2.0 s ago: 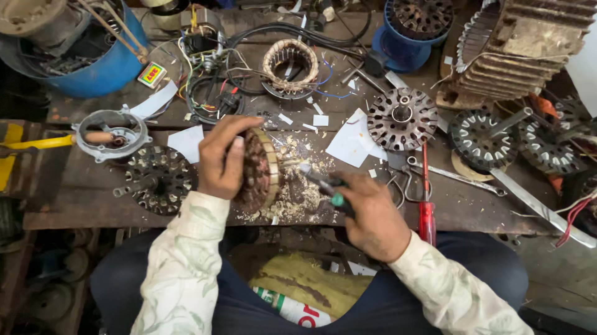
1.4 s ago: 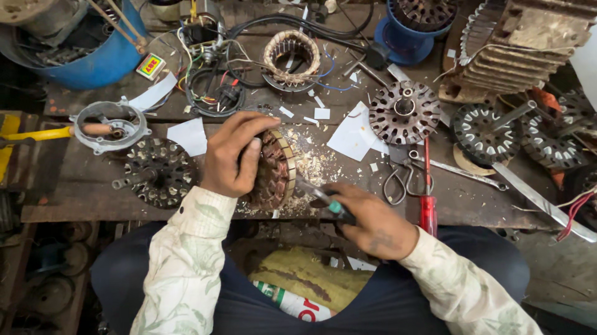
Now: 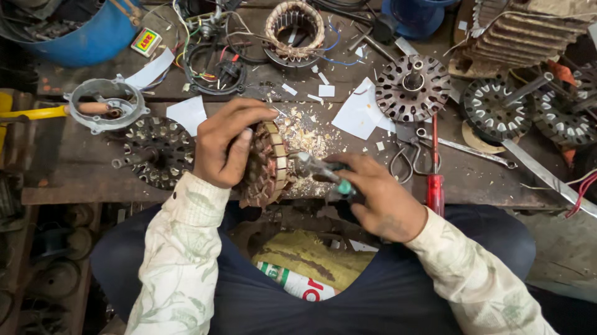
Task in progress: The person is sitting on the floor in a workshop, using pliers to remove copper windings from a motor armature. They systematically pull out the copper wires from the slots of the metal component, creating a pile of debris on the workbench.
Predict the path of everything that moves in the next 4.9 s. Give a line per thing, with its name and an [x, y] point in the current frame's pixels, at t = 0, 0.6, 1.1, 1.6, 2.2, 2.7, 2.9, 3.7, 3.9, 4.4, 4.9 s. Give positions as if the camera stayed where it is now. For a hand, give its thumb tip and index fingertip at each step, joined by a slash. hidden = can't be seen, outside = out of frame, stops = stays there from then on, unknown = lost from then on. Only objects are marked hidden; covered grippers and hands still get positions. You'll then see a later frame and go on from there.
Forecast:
copper-wound motor armature: [264, 164] [289, 141] [287, 149] [291, 157] [295, 153] [289, 133] [284, 126] [286, 124] [283, 126] [273, 126] [284, 126]
pliers with green and black handles: [334, 177] [366, 130] [345, 161] [347, 189] [367, 145] [348, 147] [348, 147] [339, 166] [337, 167] [324, 167] [346, 152]
left hand: [248, 128]/[268, 112] [273, 112]/[290, 89] [270, 135]/[288, 111] [278, 157]/[300, 138] [283, 135]/[306, 113] [274, 111]/[285, 78] [266, 100]/[252, 71] [263, 100]/[277, 77] [259, 101]/[274, 80] [289, 159]/[273, 81] [304, 157]/[284, 92]
right hand: [360, 208]/[331, 175] [377, 142]/[370, 127] [371, 185]/[342, 157] [365, 210]/[330, 194] [379, 155]/[376, 143] [365, 179]/[359, 155] [362, 165]/[357, 152] [353, 189]/[344, 167] [360, 194]/[342, 165] [347, 195]/[328, 164] [353, 165]/[354, 152]

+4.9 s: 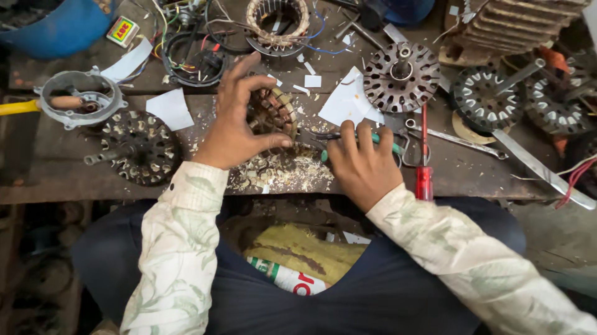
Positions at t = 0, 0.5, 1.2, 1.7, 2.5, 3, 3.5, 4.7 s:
copper-wound motor armature: [271, 118] [270, 116] [273, 121] [284, 130] [287, 134] [294, 138] [293, 141] [298, 143]
pliers with green and black handles: [334, 143] [333, 146] [351, 118] [350, 149] [354, 145] [372, 151] [360, 158] [373, 153]
left hand: [292, 149]/[270, 83] [289, 144]/[270, 84] [294, 152]/[276, 88] [305, 153]/[298, 115] [307, 156]/[302, 120] [310, 157]/[310, 128] [311, 162]/[312, 133] [318, 156]/[314, 121]
right hand: [342, 156]/[342, 143] [352, 172]/[337, 143] [360, 133]/[364, 118] [372, 175]/[355, 145] [373, 158]/[363, 142] [393, 179]/[377, 148] [377, 187]/[359, 165] [393, 183]/[373, 159]

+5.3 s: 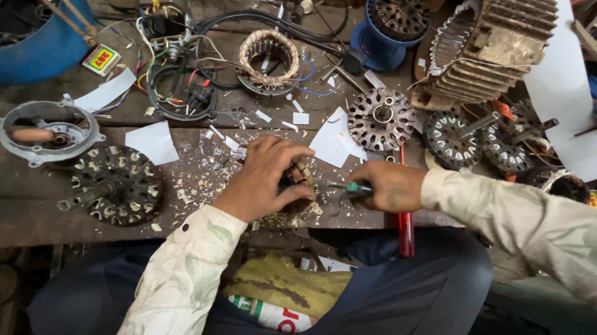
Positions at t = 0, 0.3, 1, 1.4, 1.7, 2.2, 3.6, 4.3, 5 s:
copper-wound motor armature: [292, 182] [292, 185] [302, 189] [303, 191] [310, 192] [293, 181] [304, 161] [309, 162] [298, 152]
pliers with green and black handles: [353, 187] [351, 178] [363, 208] [365, 204] [364, 190] [357, 181] [372, 171] [375, 181] [368, 172]
left hand: [313, 198]/[307, 153] [311, 199]/[306, 150] [317, 205]/[317, 172] [319, 210]/[318, 177] [327, 215]/[329, 181] [314, 185]/[289, 154] [323, 172]/[315, 142] [325, 182]/[319, 153] [309, 174]/[340, 134]
right hand: [365, 207]/[354, 203] [370, 191]/[358, 173] [370, 230]/[356, 205] [367, 226]/[353, 207] [384, 205]/[372, 186] [369, 192]/[364, 178] [386, 186]/[381, 175] [387, 211]/[369, 182] [377, 181]/[380, 177]

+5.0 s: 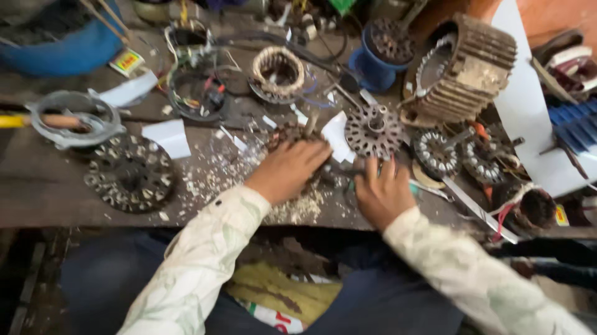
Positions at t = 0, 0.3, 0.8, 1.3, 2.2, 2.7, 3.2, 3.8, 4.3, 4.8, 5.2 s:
copper-wound motor armature: [297, 156] [288, 161] [285, 180] [293, 177] [289, 176] [286, 176] [276, 178] [265, 157] [273, 163] [271, 163] [278, 170]
pliers with green and black handles: [359, 178] [343, 188] [324, 222] [339, 205] [331, 220] [345, 231] [359, 221] [351, 224] [343, 228] [342, 224] [345, 222]
left hand: [305, 178]/[335, 141] [293, 187]/[307, 155] [291, 216]/[300, 166] [296, 213]/[306, 158] [280, 210]/[310, 154] [283, 203]/[308, 153] [296, 208]/[279, 165] [273, 171]/[253, 147] [280, 177]/[265, 150] [241, 140]/[243, 128] [287, 154]/[282, 145]
right hand: [367, 186]/[370, 183] [353, 201]/[350, 195] [328, 244]/[313, 221] [348, 213]/[356, 211] [329, 244]/[317, 244] [341, 254]/[330, 242] [341, 237]/[338, 223] [337, 238]/[331, 224] [331, 245]/[327, 228] [321, 246]/[333, 223] [331, 237]/[335, 224]

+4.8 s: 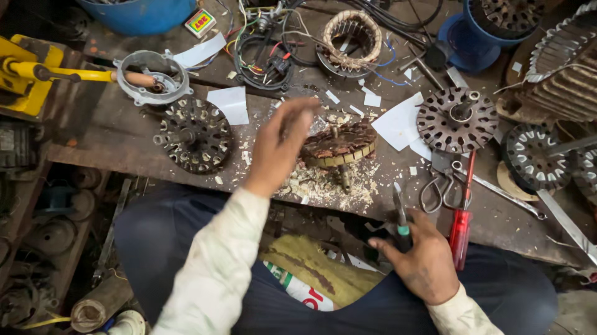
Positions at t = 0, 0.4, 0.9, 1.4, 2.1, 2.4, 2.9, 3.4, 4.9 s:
copper-wound motor armature: [339, 146] [343, 152] [339, 149] [339, 152] [346, 156] [348, 158] [351, 158] [346, 157] [360, 159]
pliers with green and black handles: [403, 224] [407, 223] [399, 221] [399, 220] [410, 202] [404, 202] [415, 200] [421, 186] [438, 187]
left hand: [311, 117]/[315, 102] [357, 137]/[353, 126] [356, 131]/[358, 87] [363, 127]/[335, 102] [364, 132]/[336, 104] [364, 131]/[338, 101] [366, 133]/[339, 109] [359, 123]/[340, 118] [364, 132]/[346, 118]
right hand: [375, 242]/[393, 220] [387, 234]/[395, 222] [392, 244]/[399, 211] [397, 246]/[398, 214] [425, 230]/[417, 198] [423, 233]/[418, 200] [427, 228]/[423, 193] [440, 203]/[429, 183] [467, 213]/[453, 181]

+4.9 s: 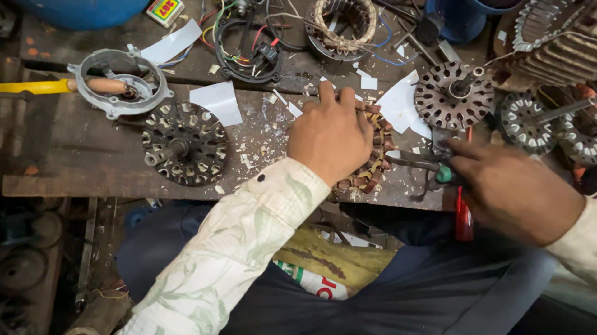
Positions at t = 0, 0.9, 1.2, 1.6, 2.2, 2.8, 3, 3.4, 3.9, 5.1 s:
copper-wound motor armature: [359, 147] [364, 148] [369, 153] [371, 149] [361, 142] [362, 147] [361, 147] [349, 138] [330, 136] [369, 157]
pliers with green and black handles: [438, 167] [441, 167] [447, 165] [453, 160] [444, 154] [439, 164] [441, 164] [439, 178] [414, 182] [432, 186]
left hand: [363, 119]/[342, 105] [369, 123]/[348, 106] [375, 123]/[354, 108] [378, 122]/[353, 106] [358, 120]/[351, 91] [367, 128]/[362, 90] [365, 125]/[361, 84] [374, 114]/[347, 84] [346, 113]/[319, 89] [387, 136]/[362, 110]
right hand: [469, 189]/[453, 159] [470, 196]/[455, 159] [473, 179]/[458, 156] [466, 176]/[458, 141] [458, 173]/[465, 138] [470, 187]/[462, 165] [457, 187]/[440, 170] [445, 197]/[429, 158] [419, 201]/[415, 177] [454, 208]/[448, 186]

